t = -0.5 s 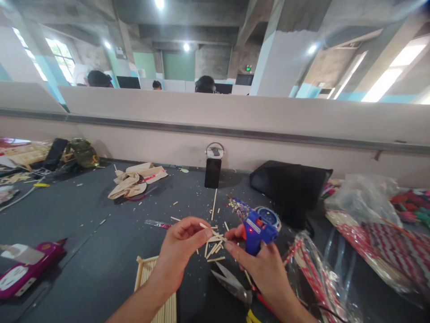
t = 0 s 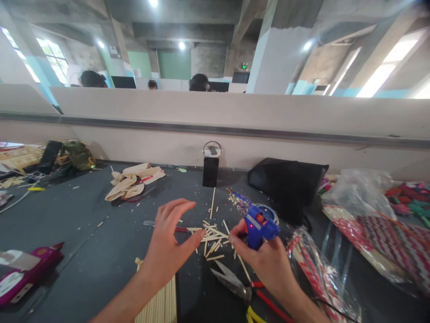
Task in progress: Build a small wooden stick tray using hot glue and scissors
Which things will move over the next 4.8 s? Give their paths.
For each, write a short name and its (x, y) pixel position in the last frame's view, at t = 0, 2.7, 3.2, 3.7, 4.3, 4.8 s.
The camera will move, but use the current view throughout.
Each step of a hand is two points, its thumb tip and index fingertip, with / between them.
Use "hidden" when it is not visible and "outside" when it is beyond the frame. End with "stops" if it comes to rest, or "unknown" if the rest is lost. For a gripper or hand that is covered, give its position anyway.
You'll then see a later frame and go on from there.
blue hot glue gun: (257, 224) hidden hidden (279, 247) (258, 220) (272, 235)
short wooden stick: (219, 237) (198, 236) (199, 235) (199, 234) (199, 227) (201, 231)
left hand: (201, 229)/(199, 209) (205, 236)/(207, 238) (206, 236)/(208, 239) (206, 235)/(206, 238) (205, 227)/(204, 230) (208, 230)/(209, 234)

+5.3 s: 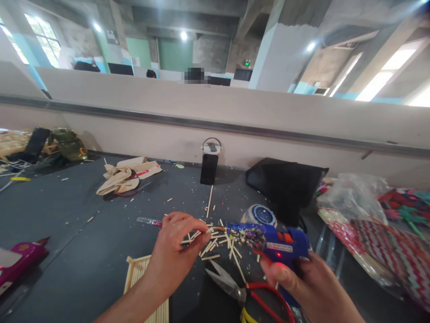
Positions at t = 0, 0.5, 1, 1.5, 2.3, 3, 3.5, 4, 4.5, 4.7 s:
blue hot glue gun: (279, 244) (279, 244) (278, 243) (275, 241) (282, 230) (278, 234) (275, 236) (273, 234) (270, 232) (271, 231)
right hand: (267, 265)/(271, 278) (265, 261)/(265, 267) (263, 257)/(257, 256) (264, 255)/(275, 281) (274, 239)/(274, 265) (267, 245)/(290, 277) (265, 244)/(288, 274) (261, 243)/(284, 269) (258, 240)/(264, 256) (259, 239)/(272, 263)

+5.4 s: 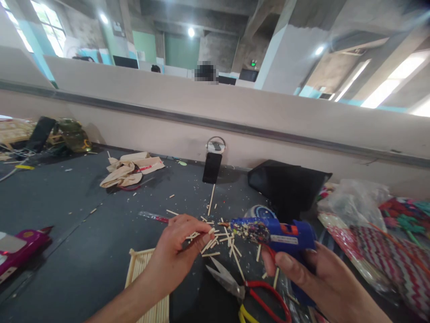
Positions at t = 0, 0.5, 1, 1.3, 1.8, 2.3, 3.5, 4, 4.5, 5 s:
blue hot glue gun: (284, 236) (285, 237) (278, 241) (274, 221) (267, 217) (270, 207) (269, 234) (263, 208) (270, 220) (270, 221)
short wooden stick: (203, 233) (205, 233) (205, 230) (179, 221) (163, 254) (169, 264) (178, 271) (179, 275) (181, 272) (164, 276)
left hand: (210, 234)/(213, 237) (211, 234)/(215, 237) (206, 228)/(211, 232) (180, 217)/(184, 216) (173, 251)/(176, 251) (171, 260)/(177, 265) (178, 268)/(183, 273) (180, 272)/(185, 276) (183, 270)/(188, 274) (166, 273)/(172, 266)
right hand: (273, 248)/(269, 263) (271, 249)/(276, 269) (268, 252)/(265, 260) (266, 228)/(275, 204) (264, 225)/(270, 206) (257, 215)/(276, 193) (272, 249)/(287, 226) (259, 217)/(262, 198) (267, 246)/(269, 221) (181, 271)/(178, 272)

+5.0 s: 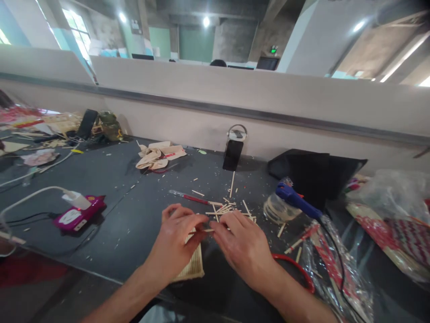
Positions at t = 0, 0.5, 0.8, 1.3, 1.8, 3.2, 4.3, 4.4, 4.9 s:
short wooden stick: (202, 231) (181, 233) (186, 219) (184, 219) (183, 220) (183, 219) stops
left hand: (203, 229)/(209, 223) (182, 232)/(188, 206) (168, 228)/(166, 207) (174, 224)/(176, 217) (172, 222)/(174, 219) (173, 223)/(175, 219) (178, 218)/(179, 220) stops
right hand: (215, 228)/(213, 230) (194, 228)/(194, 235) (199, 216)/(200, 221) (193, 217)/(196, 223) (192, 220)/(194, 227) (191, 218)/(193, 226) (195, 217)/(193, 212) (196, 217)/(193, 214) (197, 216)/(194, 217)

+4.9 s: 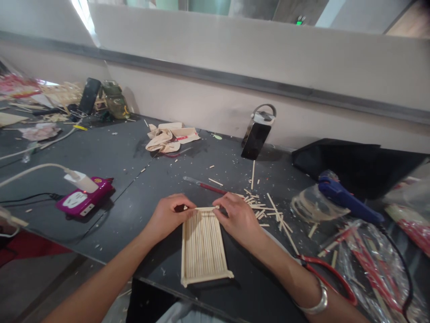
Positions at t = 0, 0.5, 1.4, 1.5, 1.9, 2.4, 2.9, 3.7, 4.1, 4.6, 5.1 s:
short wooden stick: (204, 209) (204, 209) (202, 209) (202, 208) (204, 205) (205, 202) (209, 192) (207, 202) stops
wooden stick tray: (204, 247) (204, 247) (204, 247) (204, 247) (206, 240) (209, 237) (210, 220) (210, 237) stops
left hand: (195, 210)/(197, 212) (195, 210)/(197, 211) (190, 211)/(191, 211) (190, 210)/(191, 211) (193, 212)/(191, 206) (197, 209)/(192, 204) (204, 202)/(198, 199) (199, 206)/(197, 202) stops
right hand: (217, 208)/(214, 208) (216, 208)/(213, 209) (216, 209)/(209, 208) (216, 209)/(210, 206) (212, 205)/(214, 204) (214, 203)/(213, 194) (221, 194)/(219, 187) (216, 203)/(215, 197) stops

